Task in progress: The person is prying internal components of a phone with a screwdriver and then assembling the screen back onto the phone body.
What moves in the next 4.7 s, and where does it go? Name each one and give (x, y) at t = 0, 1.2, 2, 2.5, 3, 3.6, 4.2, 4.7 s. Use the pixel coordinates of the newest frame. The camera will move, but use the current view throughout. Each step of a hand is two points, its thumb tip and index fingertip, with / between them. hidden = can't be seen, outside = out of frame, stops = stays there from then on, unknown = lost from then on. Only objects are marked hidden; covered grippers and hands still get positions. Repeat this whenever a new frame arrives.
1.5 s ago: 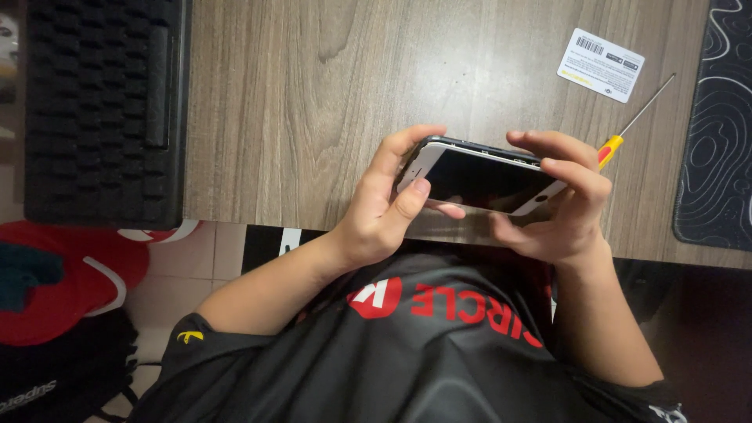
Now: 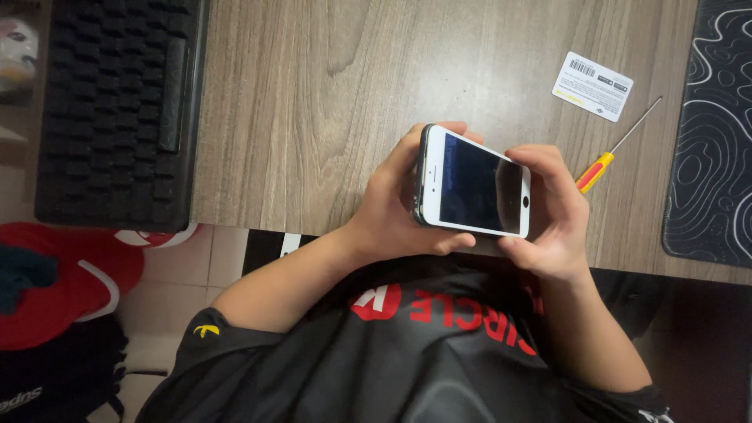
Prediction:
white smartphone: (475, 182) (455, 185) (416, 197) (404, 228) (406, 182) (509, 152) (480, 146) (475, 140)
left hand: (471, 245)/(458, 133) (453, 248)/(446, 139) (385, 225)/(444, 146) (345, 255)/(457, 184) (356, 167)/(463, 154) (440, 136)/(577, 109) (401, 129)/(544, 103) (400, 125)/(542, 84)
right hand: (502, 237)/(512, 156) (472, 249)/(491, 172) (502, 272)/(532, 173) (472, 233)/(522, 162) (471, 226)/(514, 158) (485, 223)/(519, 167) (470, 228)/(506, 170) (473, 226)/(501, 172)

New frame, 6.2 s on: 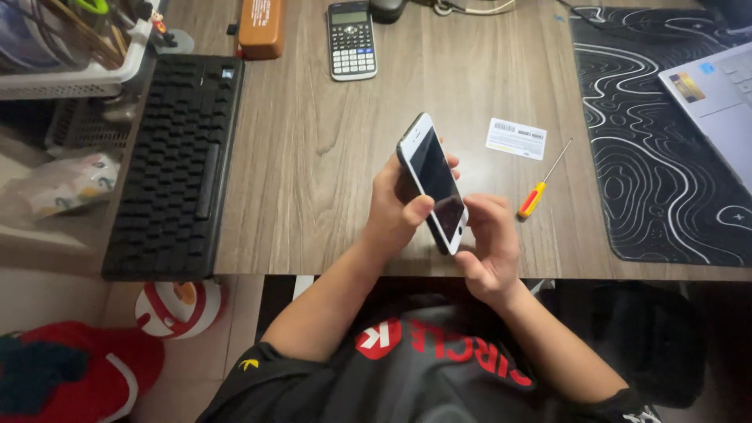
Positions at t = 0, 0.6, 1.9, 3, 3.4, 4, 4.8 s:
white smartphone: (432, 183) (439, 177) (409, 197) (424, 210) (428, 217) (427, 210) (406, 201)
left hand: (433, 202)/(437, 147) (445, 203)/(439, 151) (417, 203)/(441, 180) (443, 218)/(462, 195) (447, 225)/(461, 209) (452, 223)/(443, 202) (430, 214)/(427, 190)
right hand: (461, 255)/(471, 198) (457, 245)/(469, 194) (479, 232)/(464, 219) (471, 233)/(458, 209) (464, 236)/(448, 238) (467, 223)/(460, 245) (459, 225)/(460, 251)

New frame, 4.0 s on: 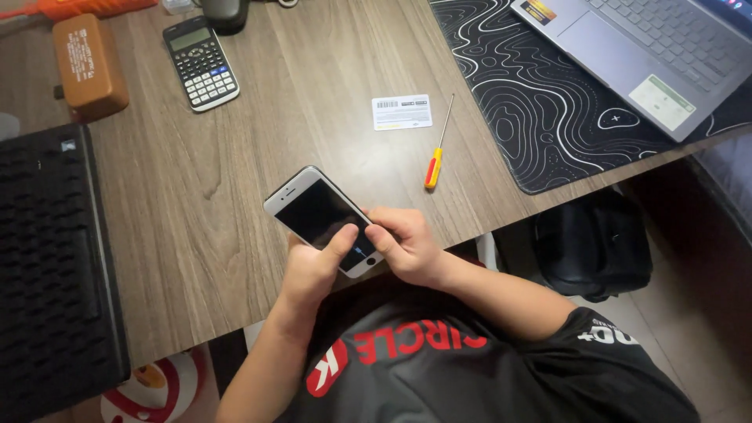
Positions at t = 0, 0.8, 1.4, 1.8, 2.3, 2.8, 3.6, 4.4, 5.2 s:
white smartphone: (328, 222) (303, 221) (365, 208) (369, 217) (373, 227) (375, 235) (338, 223) (370, 235) (377, 197)
left hand: (358, 226)/(347, 205) (334, 224)/(323, 201) (345, 228)/(343, 213) (347, 231)/(348, 222) (370, 236)/(371, 220) (369, 245)/(367, 233) (324, 230)/(335, 210) (359, 239)/(363, 213) (361, 227)/(357, 206)
right hand: (367, 223)/(371, 246) (362, 227)/(375, 250) (421, 185)/(405, 185) (436, 203)/(409, 198) (392, 205)/(381, 198) (391, 228)/(374, 216) (362, 237)/(377, 247) (385, 217)/(391, 233) (409, 146)/(404, 177)

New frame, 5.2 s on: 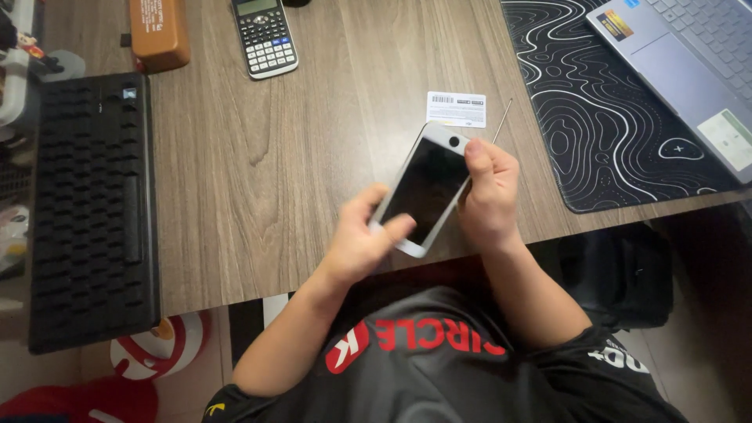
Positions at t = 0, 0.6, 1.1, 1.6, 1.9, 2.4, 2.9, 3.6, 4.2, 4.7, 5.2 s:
white smartphone: (425, 189) (401, 184) (408, 190) (431, 213) (415, 193) (411, 210) (379, 180) (362, 185) (257, 141) (297, 128) (260, 121)
left hand: (404, 216)/(401, 194) (390, 191)/(398, 197) (376, 195)/(386, 176) (411, 235)/(419, 196) (375, 204)/(378, 189) (396, 218)/(388, 203) (388, 200)/(393, 241) (340, 193)/(371, 228) (235, 122)/(238, 130) (276, 108)/(277, 120) (253, 110)/(230, 108)
right hand: (469, 142)/(457, 173) (411, 178)/(437, 144) (409, 175)/(446, 119) (465, 129)/(444, 137) (436, 182)/(441, 168) (430, 208)/(427, 203) (416, 180)/(415, 198) (389, 222)/(392, 256) (457, 166)/(471, 150) (455, 169)/(469, 159) (455, 169)/(469, 160)

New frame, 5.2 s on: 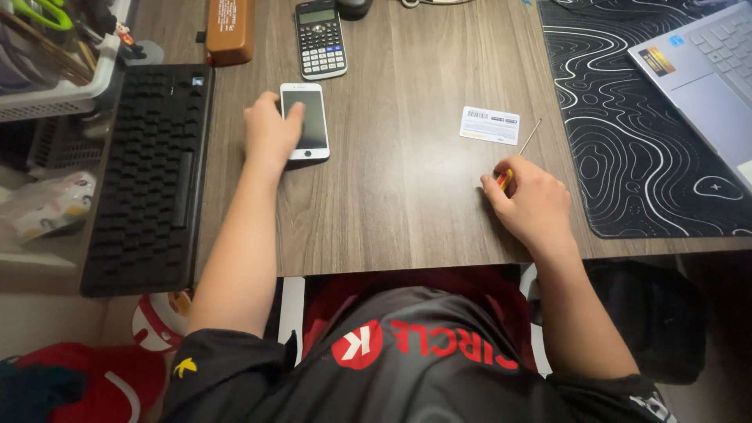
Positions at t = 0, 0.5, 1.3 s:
white smartphone: (304, 121) (299, 116) (290, 114)
left hand: (302, 109)/(281, 105) (322, 129)/(277, 118) (363, 50)/(316, 17)

